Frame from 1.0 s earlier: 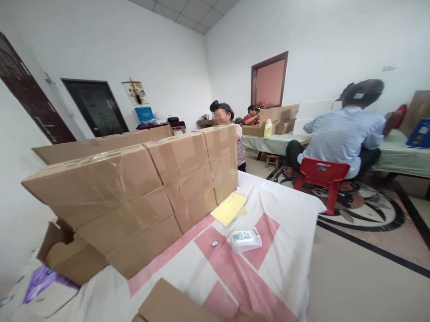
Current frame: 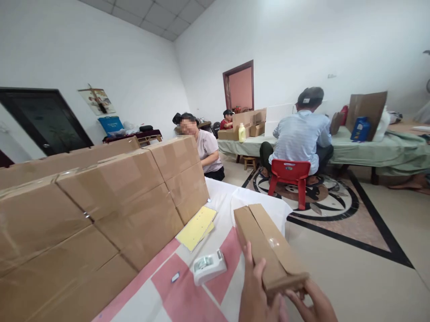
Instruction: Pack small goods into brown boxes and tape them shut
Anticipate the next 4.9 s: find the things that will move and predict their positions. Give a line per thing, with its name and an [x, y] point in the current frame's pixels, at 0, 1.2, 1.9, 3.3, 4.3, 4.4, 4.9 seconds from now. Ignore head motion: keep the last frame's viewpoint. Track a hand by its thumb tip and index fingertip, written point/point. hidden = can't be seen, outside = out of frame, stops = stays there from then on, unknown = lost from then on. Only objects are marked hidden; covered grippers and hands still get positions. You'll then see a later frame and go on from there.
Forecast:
sealed brown cardboard box: [267, 247] [218, 178] [212, 184] [212, 184] [212, 184] [212, 184] hidden
left hand: [274, 295]/[266, 266] [226, 186]/[221, 183] outside outside outside unknown

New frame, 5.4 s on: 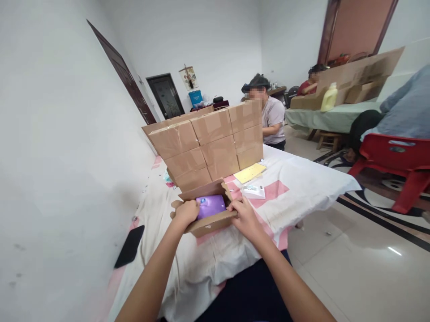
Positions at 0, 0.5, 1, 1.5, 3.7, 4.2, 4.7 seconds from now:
brown cardboard box with flaps: [204, 210] [207, 210] [204, 208] [198, 206] [200, 233] [200, 233] [220, 219]
left hand: [204, 201]/[201, 199] [202, 205]/[198, 207] [171, 223]/[186, 205] [187, 212]/[174, 198] unknown
right hand: [236, 217]/[229, 215] [234, 217]/[228, 213] [220, 200]/[221, 192] [221, 199]/[223, 183] unknown

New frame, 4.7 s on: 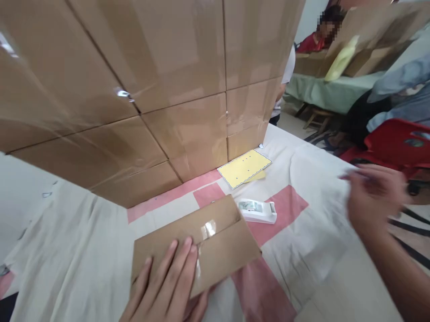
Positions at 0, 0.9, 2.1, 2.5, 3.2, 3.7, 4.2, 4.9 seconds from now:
brown cardboard box with flaps: [193, 250] [186, 256] [149, 301] [149, 301] outside outside outside outside
left hand: [204, 285]/[200, 249] outside/[177, 281] outside outside outside outside outside/[122, 305] outside/[118, 314]
right hand: [326, 165]/[321, 164] [226, 279]/[220, 223] [203, 317]/[205, 290] [203, 317]/[206, 297] outside/[192, 307] [287, 272]/[282, 241] [255, 206]/[256, 199] [254, 208]/[256, 204]

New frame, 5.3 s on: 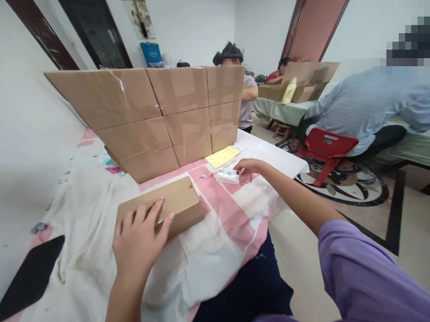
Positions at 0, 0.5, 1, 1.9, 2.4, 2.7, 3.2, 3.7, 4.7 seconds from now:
brown cardboard box with flaps: [161, 213] [162, 210] [163, 210] [165, 208] [162, 211] [168, 212] [177, 221] stops
strip of clear tape: hidden hidden hidden [244, 177] [229, 185] [198, 196] [183, 199] [182, 198] [186, 199]
left hand: [167, 214]/[160, 200] [168, 212]/[160, 199] [168, 212]/[160, 199] [169, 213]/[160, 201] [175, 218]/[164, 203] [183, 221]/[172, 205] [199, 228]/[186, 211] [197, 227]/[185, 211] [195, 228]/[184, 210]
right hand: [230, 171]/[235, 172] [237, 176]/[242, 175] [240, 178]/[246, 177] [241, 178]/[247, 183] [232, 178]/[223, 163] [198, 195]/[202, 190] [182, 198]/[186, 196] [183, 197]/[179, 186] [185, 197]/[193, 182]

